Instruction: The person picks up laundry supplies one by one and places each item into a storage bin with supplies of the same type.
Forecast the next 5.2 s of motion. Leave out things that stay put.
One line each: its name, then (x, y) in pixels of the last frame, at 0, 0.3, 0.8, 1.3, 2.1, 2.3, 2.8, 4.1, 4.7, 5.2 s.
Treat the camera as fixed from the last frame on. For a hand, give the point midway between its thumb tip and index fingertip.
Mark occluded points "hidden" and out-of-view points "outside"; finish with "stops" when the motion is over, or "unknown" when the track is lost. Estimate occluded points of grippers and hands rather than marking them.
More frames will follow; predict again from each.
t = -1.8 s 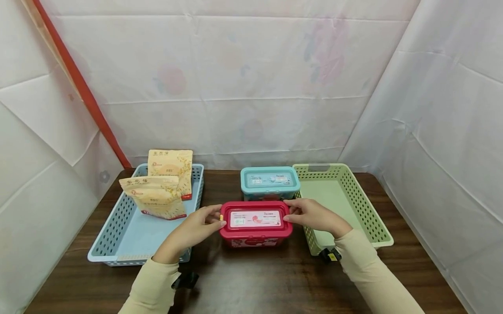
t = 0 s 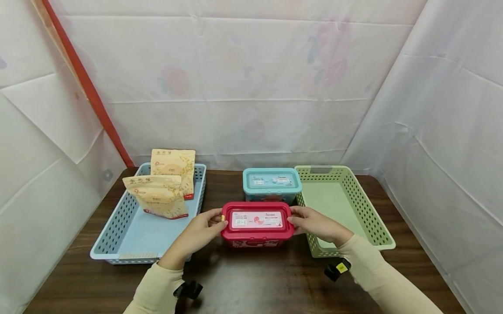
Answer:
red plastic laundry pod box: (258, 224) (258, 219) (264, 207) (271, 201) (287, 194) (293, 193) (310, 189) (344, 180) stops
left hand: (218, 216) (218, 212) (222, 200) (226, 192) (241, 183) (247, 183) (265, 179) (302, 170) (305, 171) (307, 171)
right hand: (279, 215) (281, 211) (290, 198) (299, 190) (317, 186) (323, 185) (342, 184) unknown

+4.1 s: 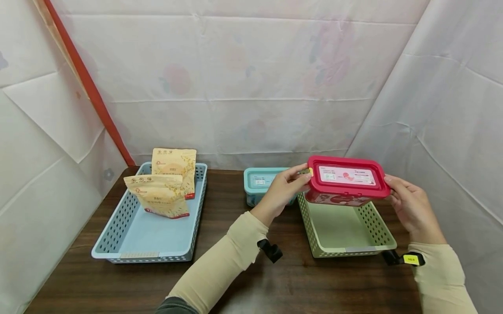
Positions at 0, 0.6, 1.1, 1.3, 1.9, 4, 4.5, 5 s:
red plastic laundry pod box: (346, 181) (345, 182) (344, 181) (343, 179) (341, 179) (333, 187) stops
left hand: (304, 170) (306, 171) (309, 171) (309, 169) (309, 170) (308, 181) (311, 176) (312, 172)

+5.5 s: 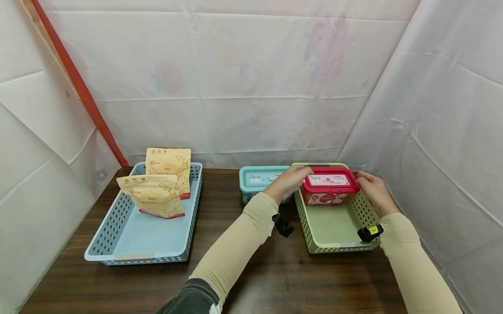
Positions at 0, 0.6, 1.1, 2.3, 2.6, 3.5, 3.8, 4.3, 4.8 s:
teal plastic laundry pod box: (260, 181) (260, 181) (260, 181) (260, 181) (260, 181) (268, 185) (268, 185) (268, 186) (264, 192)
left hand: (304, 168) (297, 166) (286, 162) (251, 156) (247, 156) (238, 172) (236, 174) (236, 175) (230, 183)
right hand: (353, 174) (351, 171) (331, 169) (293, 167) (291, 168) (284, 173) (284, 175) (285, 175) (280, 181)

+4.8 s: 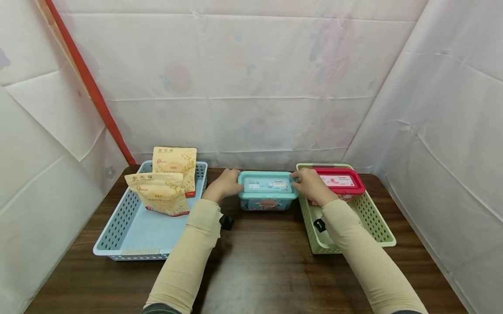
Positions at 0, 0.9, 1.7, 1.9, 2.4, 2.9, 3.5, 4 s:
teal plastic laundry pod box: (267, 190) (257, 202) stops
left hand: (235, 182) (222, 191) (222, 192) (222, 193) (220, 195) stops
right hand: (285, 181) (275, 193) (275, 191) (276, 192) (277, 194) stops

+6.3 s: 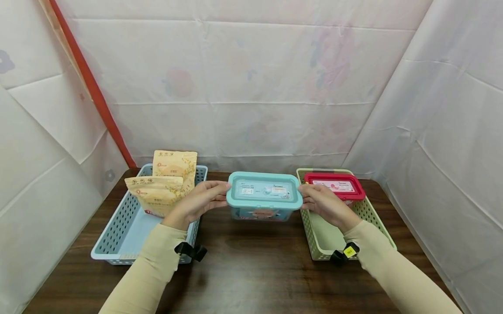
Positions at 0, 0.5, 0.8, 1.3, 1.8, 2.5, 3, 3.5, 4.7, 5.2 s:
teal plastic laundry pod box: (264, 195) (270, 193) (275, 193) (289, 196) (306, 199) (329, 202) (346, 206) (358, 209) (353, 219) (351, 222)
left hand: (224, 186) (228, 184) (233, 185) (246, 187) (263, 190) (286, 193) (303, 197) (315, 202) (315, 212) (313, 216)
right hand: (290, 191) (296, 188) (301, 188) (314, 190) (333, 193) (356, 196) (374, 201) (382, 204) (378, 212) (376, 214)

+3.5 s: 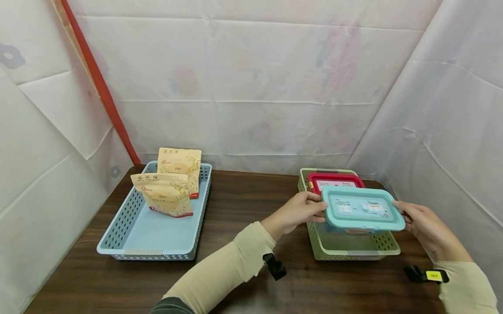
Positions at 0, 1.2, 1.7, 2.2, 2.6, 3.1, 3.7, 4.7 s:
teal plastic laundry pod box: (362, 210) (357, 220) (355, 222) stops
left hand: (319, 202) (318, 212) (317, 216) (317, 217) (317, 216) (315, 216) stops
right hand: (387, 205) (382, 213) (380, 215) (379, 215) stops

